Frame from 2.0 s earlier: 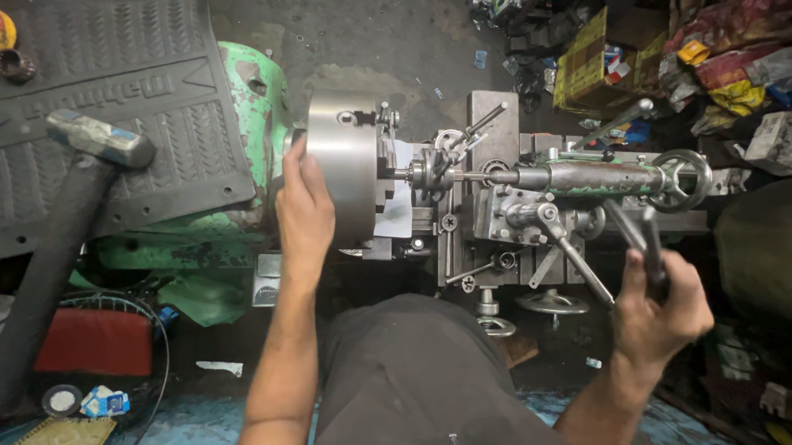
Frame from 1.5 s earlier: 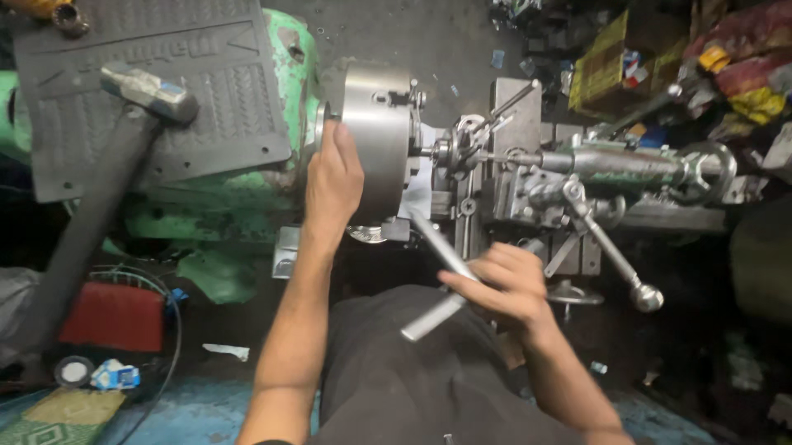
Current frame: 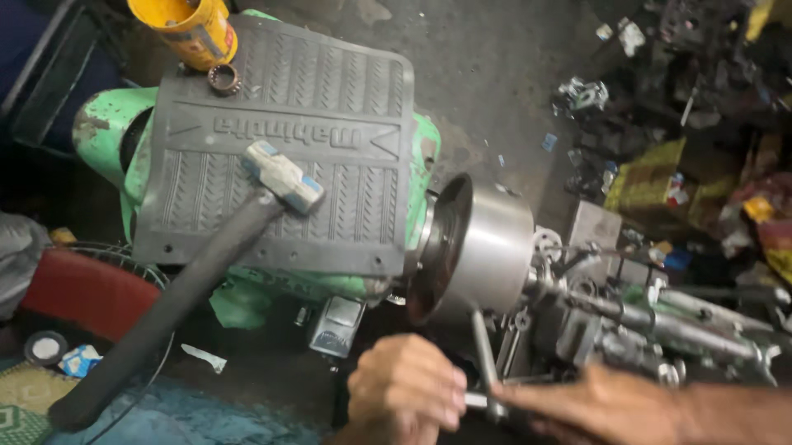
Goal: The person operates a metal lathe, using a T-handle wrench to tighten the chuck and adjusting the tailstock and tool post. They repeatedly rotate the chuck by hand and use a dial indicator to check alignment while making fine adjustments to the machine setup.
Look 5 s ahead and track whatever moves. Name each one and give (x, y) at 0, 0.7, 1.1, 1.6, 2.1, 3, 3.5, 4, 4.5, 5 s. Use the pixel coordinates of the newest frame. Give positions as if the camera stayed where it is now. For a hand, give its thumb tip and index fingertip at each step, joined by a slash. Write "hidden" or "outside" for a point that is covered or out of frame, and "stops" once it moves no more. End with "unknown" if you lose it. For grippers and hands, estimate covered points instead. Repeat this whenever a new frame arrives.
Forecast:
steel T-handle chuck wrench: (488, 371) (486, 388) outside outside outside (699, 406) (699, 408) (701, 413) (700, 413) (705, 419)
left hand: (432, 415)/(449, 412) (352, 342)/(405, 365) (343, 320)/(314, 304) (331, 319)/(301, 294) (339, 327)/(300, 292) (428, 316)/(418, 301) (438, 301)/(433, 285) (434, 305)/(428, 286) (510, 374)/(521, 358) (522, 216)/(502, 179)
right hand: (555, 430)/(508, 389) (527, 432)/(498, 390) outside outside outside (684, 419)/(700, 424) stops

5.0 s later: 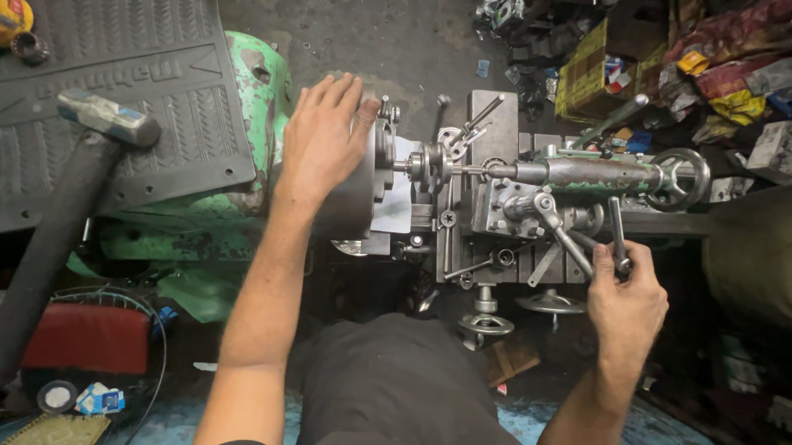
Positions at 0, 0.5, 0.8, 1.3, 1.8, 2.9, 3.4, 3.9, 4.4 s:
steel T-handle chuck wrench: (614, 245) (615, 245) (615, 244) (616, 246) (618, 245) (616, 241) (603, 225) (385, 86) (351, 119)
round steel lathe chuck: (346, 167) (347, 165) (345, 163) (342, 160) (342, 160) (344, 162) (346, 156) (351, 153) (330, 193)
left hand: (374, 104)/(356, 80) (370, 103)/(350, 78) (341, 101)/(343, 81) (320, 136)/(304, 98) (334, 183)/(314, 163) (322, 235)/(303, 215) (311, 195)/(325, 207) (324, 221)/(316, 212) (362, 156)/(348, 95)
right hand: (599, 247)/(615, 250) (597, 245)/(617, 248) (599, 246)/(616, 249) (600, 248)/(618, 252) (601, 248)/(618, 253) (601, 247)/(619, 249) (595, 236)/(611, 231) (380, 99)/(397, 74) (359, 136)/(369, 110)

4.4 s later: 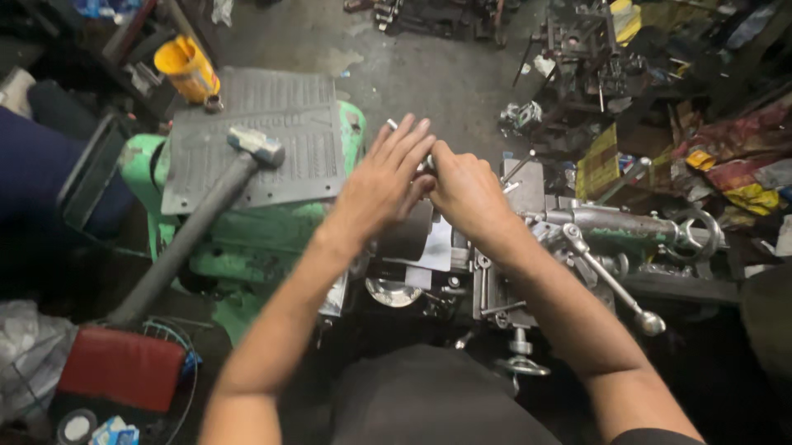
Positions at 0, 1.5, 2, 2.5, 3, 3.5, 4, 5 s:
steel T-handle chuck wrench: (423, 158) (458, 160) (461, 165) (470, 165) (447, 197) (423, 318) (430, 233) (429, 275)
round steel lathe chuck: (406, 222) (406, 222) (406, 222) (406, 222) (406, 222) (406, 222) (412, 201) (405, 191)
left hand: (430, 183)/(428, 136) (450, 152)/(437, 134) (454, 156)/(442, 141) (452, 156)/(435, 144) (426, 194)/(429, 181) (426, 330)/(425, 318) (389, 237)/(392, 241) (366, 302)/(383, 285)
right hand: (426, 174)/(434, 156) (526, 172)/(512, 182) (499, 164)/(487, 193) (553, 136)/(543, 113) (470, 218)/(478, 225) (436, 340)/(420, 314) (453, 266)/(437, 245) (374, 324)/(378, 308)

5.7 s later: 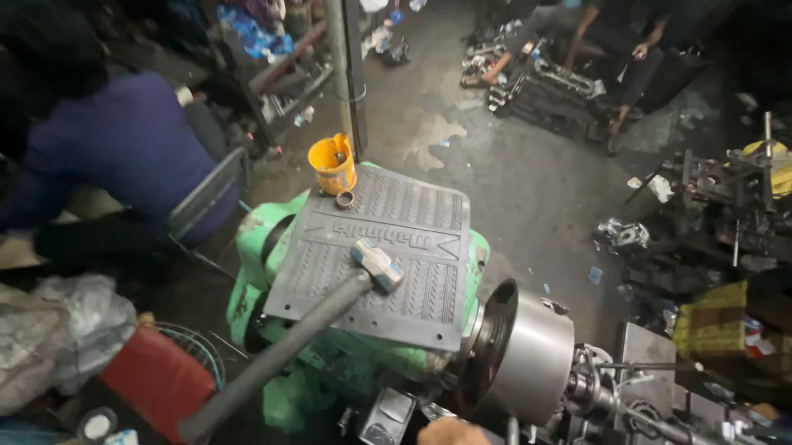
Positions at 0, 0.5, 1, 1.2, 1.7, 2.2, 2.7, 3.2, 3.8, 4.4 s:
steel T-handle chuck wrench: (512, 431) outside outside outside outside outside outside outside outside outside
round steel lathe chuck: (522, 352) (522, 352) (522, 352) (522, 352) (522, 352) (522, 352) (522, 352) (523, 354) (503, 346) (499, 347)
left hand: (457, 387)/(469, 409) (409, 396)/(417, 423) (365, 402)/(349, 394) (372, 406)/(346, 385) (375, 413)/(349, 391) (387, 432)/(356, 394) (451, 434)/(461, 422) (528, 310)/(534, 288) (523, 279)/(515, 272) (519, 279)/(510, 270)
right hand: (415, 421)/(423, 405) outside outside outside outside outside outside outside outside outside

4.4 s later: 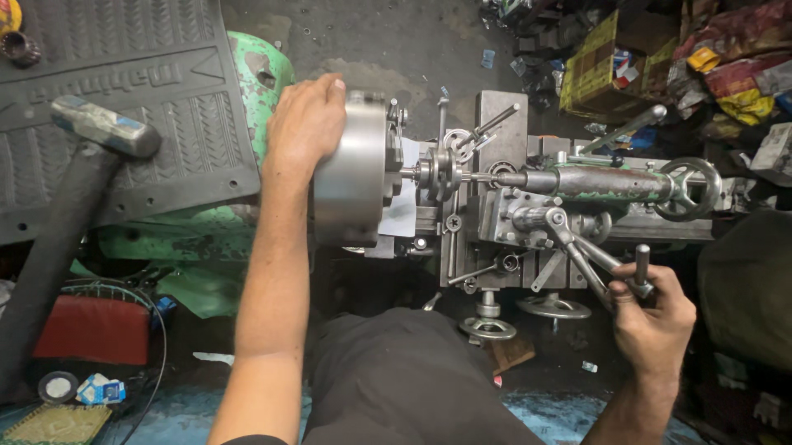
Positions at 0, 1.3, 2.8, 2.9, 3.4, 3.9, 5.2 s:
steel T-handle chuck wrench: (619, 266) (627, 270) (616, 267) (615, 268) (616, 267) (615, 267) (355, 279)
left hand: (336, 82)/(334, 77) (326, 160)/(309, 121) (332, 251)/(339, 241) (328, 254)/(333, 235) (371, 266)/(363, 265) (328, 238)/(324, 219) (322, 315)/(323, 301)
right hand: (614, 278)/(624, 274) (628, 281)/(639, 286) (618, 278)/(632, 278) (618, 278)/(632, 280) (615, 275)/(630, 275) (612, 275)/(627, 273) (366, 322)/(346, 285)

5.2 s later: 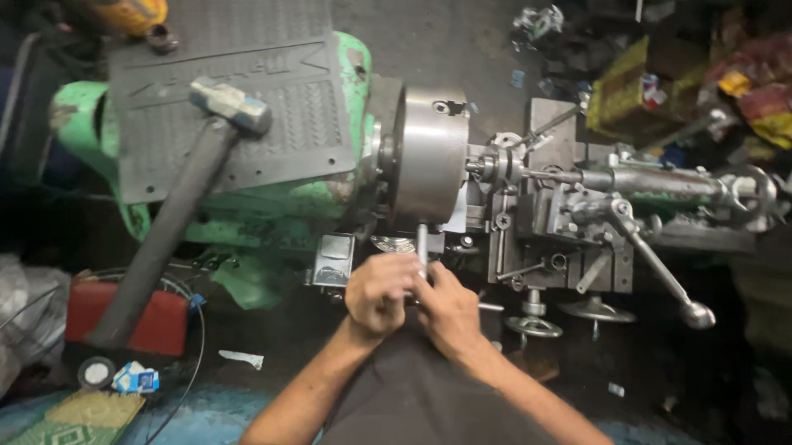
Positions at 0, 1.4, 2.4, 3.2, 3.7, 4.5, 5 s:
steel T-handle chuck wrench: (423, 262) (431, 254) (721, 275) (708, 273) (697, 272) stops
left hand: (404, 287)/(402, 275) (432, 248)/(436, 252) (315, 263)/(303, 263) (343, 278)/(301, 254) (348, 270)/(310, 252) (420, 130)/(425, 98) (413, 96)/(410, 80)
right hand: (422, 309)/(409, 271) (453, 333)/(442, 308) (723, 296)/(716, 300) (706, 294)/(705, 298) (696, 290)/(697, 291) (690, 296)/(693, 295) (692, 297)/(693, 299)

